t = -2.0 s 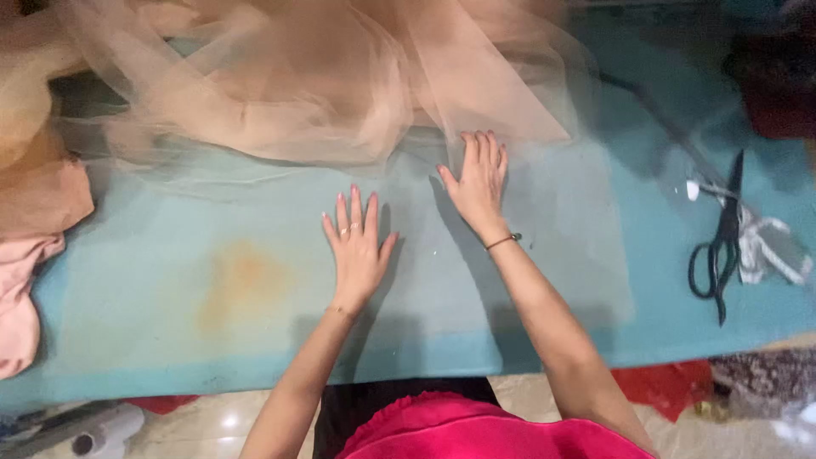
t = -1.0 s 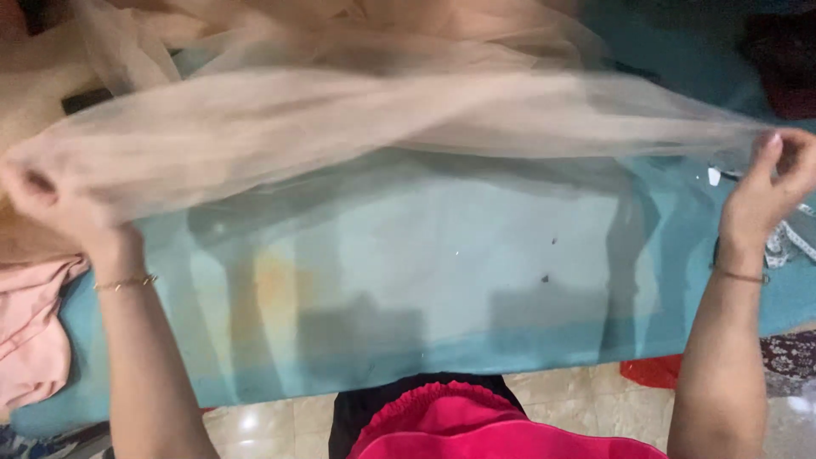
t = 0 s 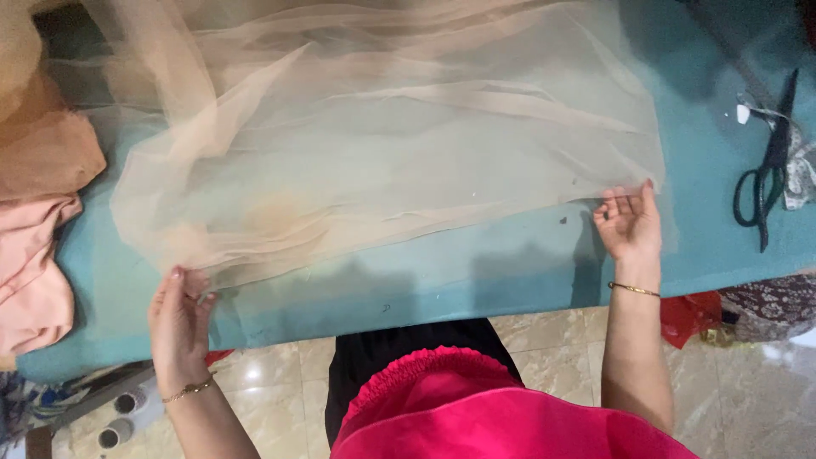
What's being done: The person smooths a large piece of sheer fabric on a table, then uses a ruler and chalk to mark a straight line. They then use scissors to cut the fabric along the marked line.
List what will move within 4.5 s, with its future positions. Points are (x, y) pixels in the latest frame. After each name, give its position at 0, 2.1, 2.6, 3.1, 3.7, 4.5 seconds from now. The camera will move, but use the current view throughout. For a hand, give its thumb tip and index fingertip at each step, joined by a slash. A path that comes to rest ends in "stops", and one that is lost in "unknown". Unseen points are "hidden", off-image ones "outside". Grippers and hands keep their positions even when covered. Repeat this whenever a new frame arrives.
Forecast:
sheer peach tulle fabric: (383, 128) (326, 94) (347, 135) (365, 142) (340, 156) (337, 150)
left hand: (175, 273)/(185, 273) outside (96, 260)/(106, 266) (46, 223)/(57, 229) (143, 296)/(117, 312) (158, 325)/(163, 321)
right hand: (650, 184)/(629, 190) (767, 156)/(757, 150) (657, 179)/(652, 179) (672, 156)/(684, 158) (316, 256)/(312, 221) (296, 269)/(292, 260)

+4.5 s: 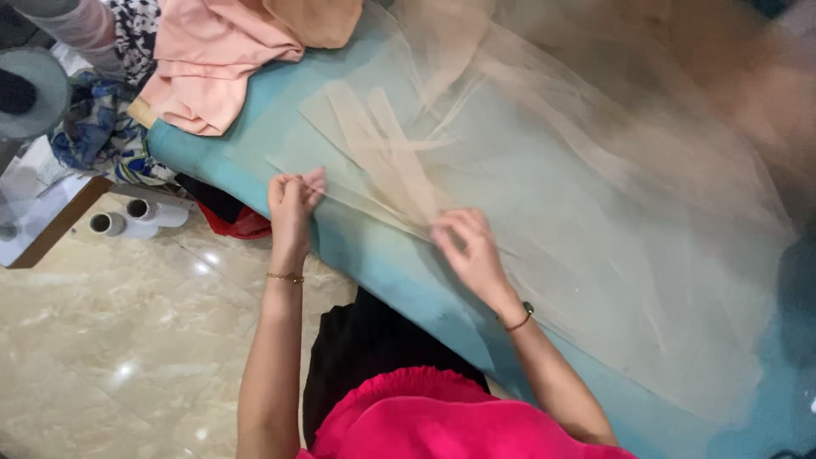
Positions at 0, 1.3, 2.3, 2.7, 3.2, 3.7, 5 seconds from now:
sheer peach tulle fabric: (561, 179) (520, 130) (571, 159) (594, 171) (606, 177) (619, 191) (626, 194)
left hand: (295, 173)/(297, 174) (283, 185)/(291, 185) (309, 159)/(323, 113) (336, 143)/(340, 133) (412, 130)/(413, 124) (462, 128)/(463, 127) (453, 116)/(456, 117)
right hand: (440, 230)/(441, 220) outside (472, 117)/(492, 87) (522, 130)/(540, 109) (485, 94)/(495, 84) (512, 131)/(497, 133) (543, 145)/(521, 141)

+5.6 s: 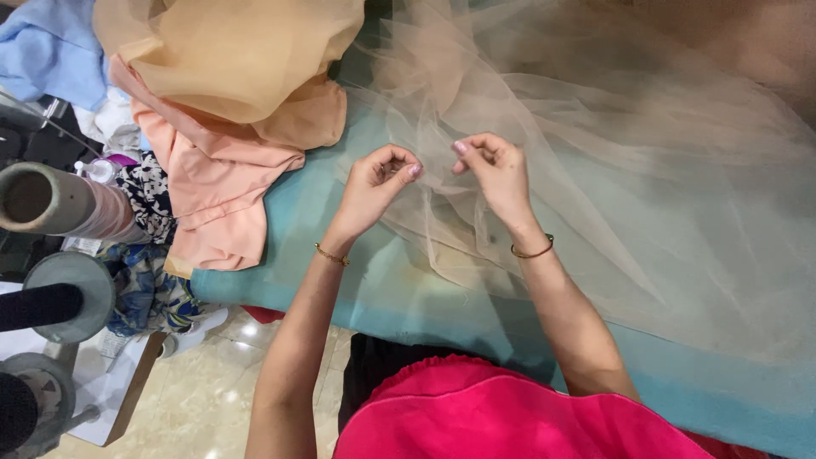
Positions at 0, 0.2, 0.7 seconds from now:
left hand: (415, 168)/(416, 167) (416, 163)/(410, 162) (447, 158)/(444, 153)
right hand: (461, 147)/(457, 146) (477, 139)/(468, 148) (472, 158)/(459, 168)

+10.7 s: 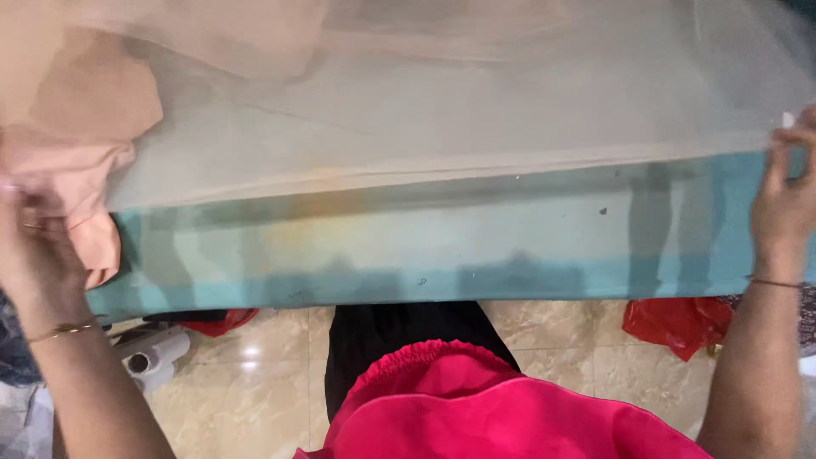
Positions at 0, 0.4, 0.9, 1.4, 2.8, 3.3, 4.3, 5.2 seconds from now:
sheer peach tulle fabric: (427, 83) (388, 126) (375, 141) (388, 145) (437, 137) (462, 150) (458, 150) (417, 132)
left hand: (26, 192)/(21, 190) (112, 233)/(81, 232) (119, 259)/(91, 247) (136, 261)/(95, 248) (554, 282)/(563, 260) (566, 280)/(570, 259) (592, 271)/(588, 254) (557, 194)/(548, 160)
right hand: (773, 151)/(771, 148) (644, 200)/(644, 200) (666, 221)/(666, 215) (653, 221)/(654, 219) (676, 226)/(667, 219) (707, 227)/(711, 231) (711, 212)/(708, 212) (627, 105)/(633, 106)

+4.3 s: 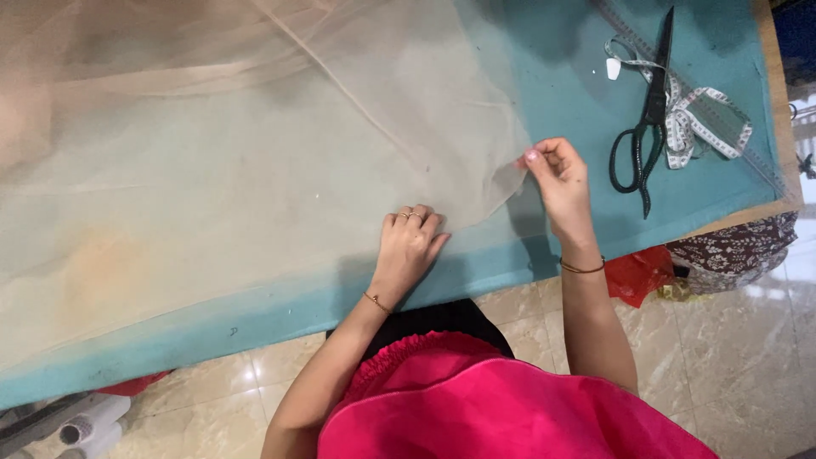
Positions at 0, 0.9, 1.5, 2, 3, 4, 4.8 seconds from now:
sheer peach tulle fabric: (261, 147) (243, 136) (249, 137) (265, 139) (266, 144) (270, 140) (273, 136)
left hand: (446, 237)/(437, 221) (393, 168)/(376, 135) (395, 172)/(380, 130) (397, 174)/(382, 131) (433, 223)/(433, 194) (447, 193)/(452, 157) (448, 192)/(452, 155)
right hand: (530, 153)/(529, 153) (462, 61)/(470, 61) (495, 79)/(498, 64) (521, 154)/(520, 159) (544, 184)/(542, 178) (529, 194)/(537, 192) (539, 185)/(545, 188)

